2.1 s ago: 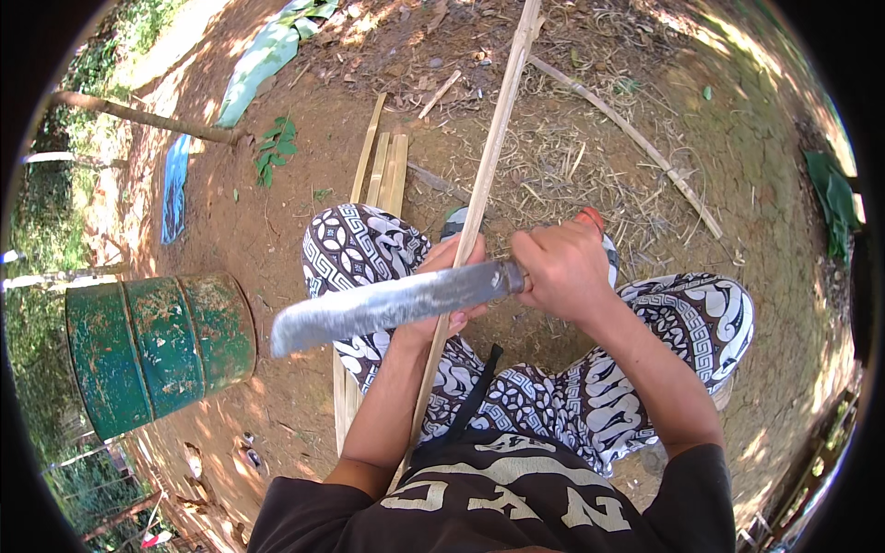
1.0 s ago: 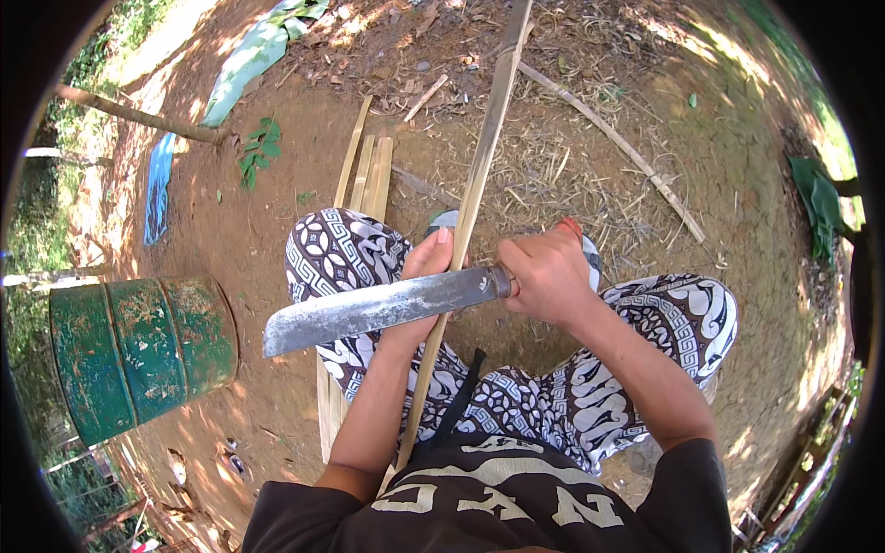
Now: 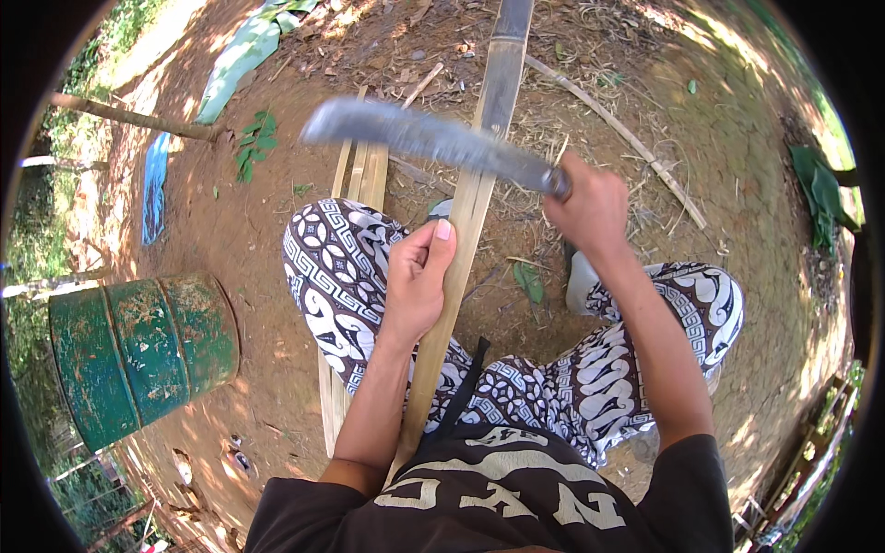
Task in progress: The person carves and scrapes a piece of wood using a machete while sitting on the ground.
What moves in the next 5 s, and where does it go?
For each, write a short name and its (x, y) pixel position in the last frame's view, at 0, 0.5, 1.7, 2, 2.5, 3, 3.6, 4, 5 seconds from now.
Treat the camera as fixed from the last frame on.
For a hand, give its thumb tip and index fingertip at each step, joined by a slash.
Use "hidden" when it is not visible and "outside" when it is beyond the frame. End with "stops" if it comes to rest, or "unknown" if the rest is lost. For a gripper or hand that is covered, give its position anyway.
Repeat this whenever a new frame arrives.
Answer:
machete with orange handle: (456, 144) (438, 252) (434, 245) (464, 186) (441, 220) (625, 68) (443, 190) (447, 210) (474, 195)
long bamboo strip with dark bark: (463, 232) (467, 207) (473, 209) (471, 225) (476, 237) (484, 238) (472, 220) (485, 229) (476, 226)
left hand: (446, 226)/(467, 246) (447, 227)/(470, 240) (483, 258)/(482, 245) (479, 236)/(481, 224) (482, 241)/(491, 240) (482, 262)/(488, 261) (479, 218)/(490, 229) (496, 230)/(511, 241) (481, 233)/(492, 239)
right hand: (552, 185)/(565, 181) (525, 239)/(533, 227) (519, 240)/(528, 231) (547, 196)/(557, 187) (535, 222)/(544, 210) (616, 127)/(625, 140) (544, 211)/(552, 205) (541, 226)/(549, 216) (555, 191)/(563, 191)

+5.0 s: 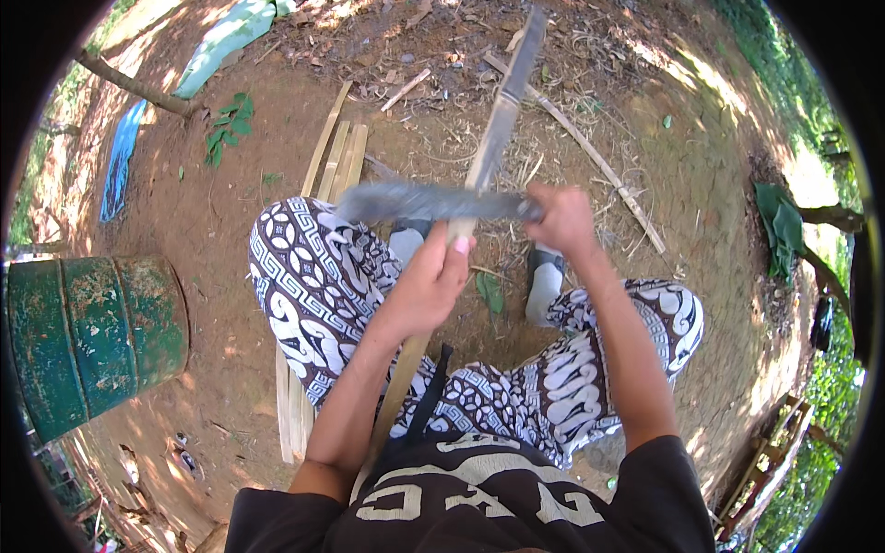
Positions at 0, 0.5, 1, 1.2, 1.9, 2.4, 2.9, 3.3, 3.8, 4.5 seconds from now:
machete with orange handle: (454, 203) (433, 227) (431, 227) (427, 242) (438, 201) (462, 176) (444, 180) (445, 193) (495, 148) (475, 164)
long bamboo strip with dark bark: (460, 232) (466, 242) (467, 242) (474, 220) (472, 237) (465, 234) (456, 241) (465, 246) (468, 264) (461, 256)
left hand: (465, 240)/(474, 246) (474, 247)/(485, 256) (474, 246)/(481, 258) (473, 255)/(477, 270) (474, 252)/(480, 251) (472, 243)/(474, 245) (462, 258)/(468, 261) (469, 263)/(475, 269) (468, 282)/(468, 288) (465, 271)/(469, 275)
right hand: (533, 207)/(541, 207) (518, 236)/(529, 229) (521, 235)/(530, 227) (510, 245)/(521, 236) (523, 218)/(534, 212) (535, 207)/(540, 203) (528, 207)/(531, 209) (527, 211)/(533, 212) (549, 202)/(552, 201) (536, 210)/(539, 210)

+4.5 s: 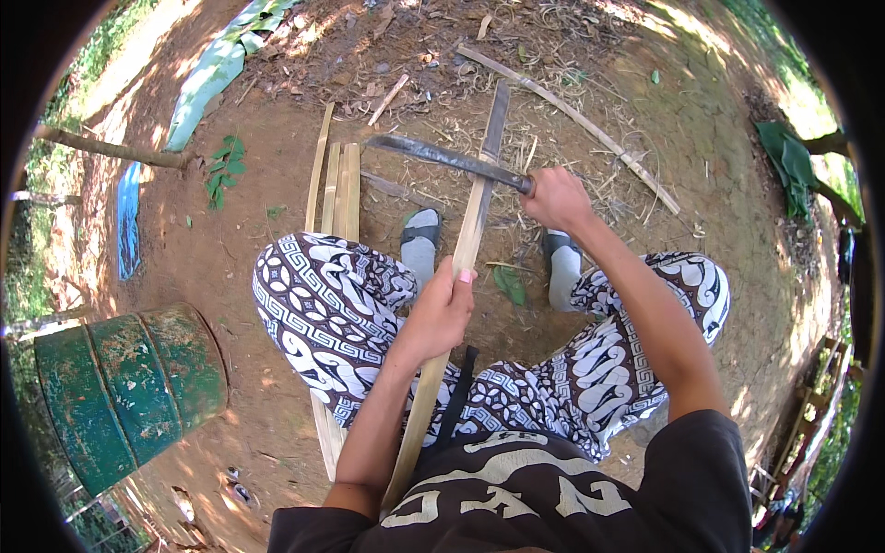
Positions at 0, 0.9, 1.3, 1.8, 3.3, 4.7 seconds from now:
machete with orange handle: (463, 162) (418, 240) (420, 256) (470, 148) (421, 245) (426, 253)
long bamboo strip with dark bark: (463, 260) (455, 254) (451, 267) (450, 245) (446, 260) (451, 265)
left hand: (470, 275)/(476, 277) (445, 251)/(471, 265) (450, 263)/(473, 277) (442, 250)/(472, 264) (438, 252)/(460, 276) (456, 252)/(466, 265)
right hand: (534, 196)/(538, 195) (508, 244)/(513, 237) (504, 254)/(507, 241) (541, 204)/(550, 205) (511, 242)/(519, 229) (506, 238)/(513, 227)

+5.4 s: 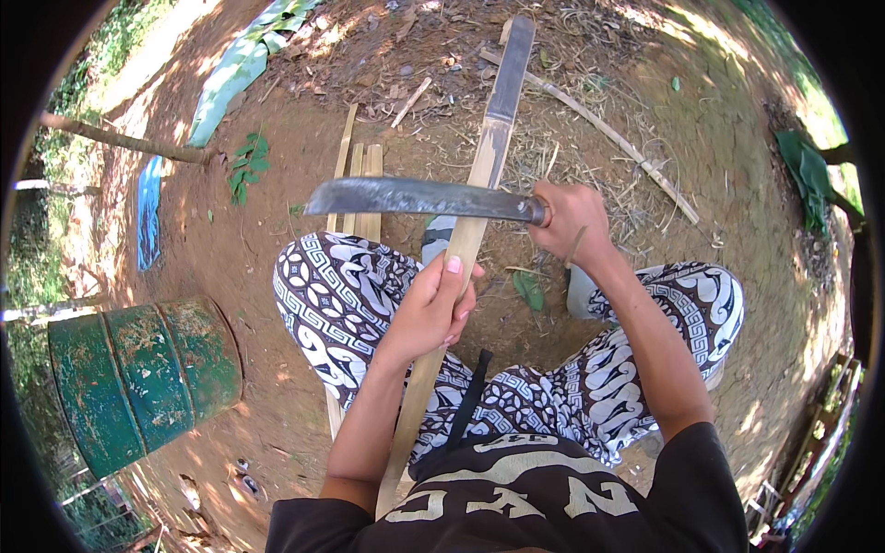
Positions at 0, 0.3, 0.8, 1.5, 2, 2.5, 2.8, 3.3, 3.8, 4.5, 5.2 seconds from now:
machete with orange handle: (445, 199) (448, 213) (592, 88) (451, 217) (461, 243) (469, 174) (435, 226) (463, 219) (454, 191) (479, 200) (546, 92)
long bamboo strip with dark bark: (463, 249) (466, 250) (457, 240) (475, 243) (477, 262) (453, 242) (462, 248) (473, 249) (474, 245) (470, 254) (468, 252)
left hand: (457, 258)/(480, 277) (466, 269)/(478, 281) (456, 258)/(474, 263) (474, 218)/(493, 237) (476, 246)/(488, 265) (448, 228)/(473, 246) (462, 235)/(484, 250) (474, 246)/(486, 260) (468, 243)/(488, 258) (470, 249)/(482, 268) (468, 255)/(481, 277)
right hand: (539, 216)/(547, 207) (533, 228)/(538, 217) (593, 166)/(597, 177) (548, 227)/(555, 218) (544, 234)/(551, 225) (552, 209)/(558, 211) (525, 237)/(531, 227) (543, 216)/(549, 208) (541, 209)/(548, 205) (545, 215)/(551, 211) (580, 159)/(584, 164)

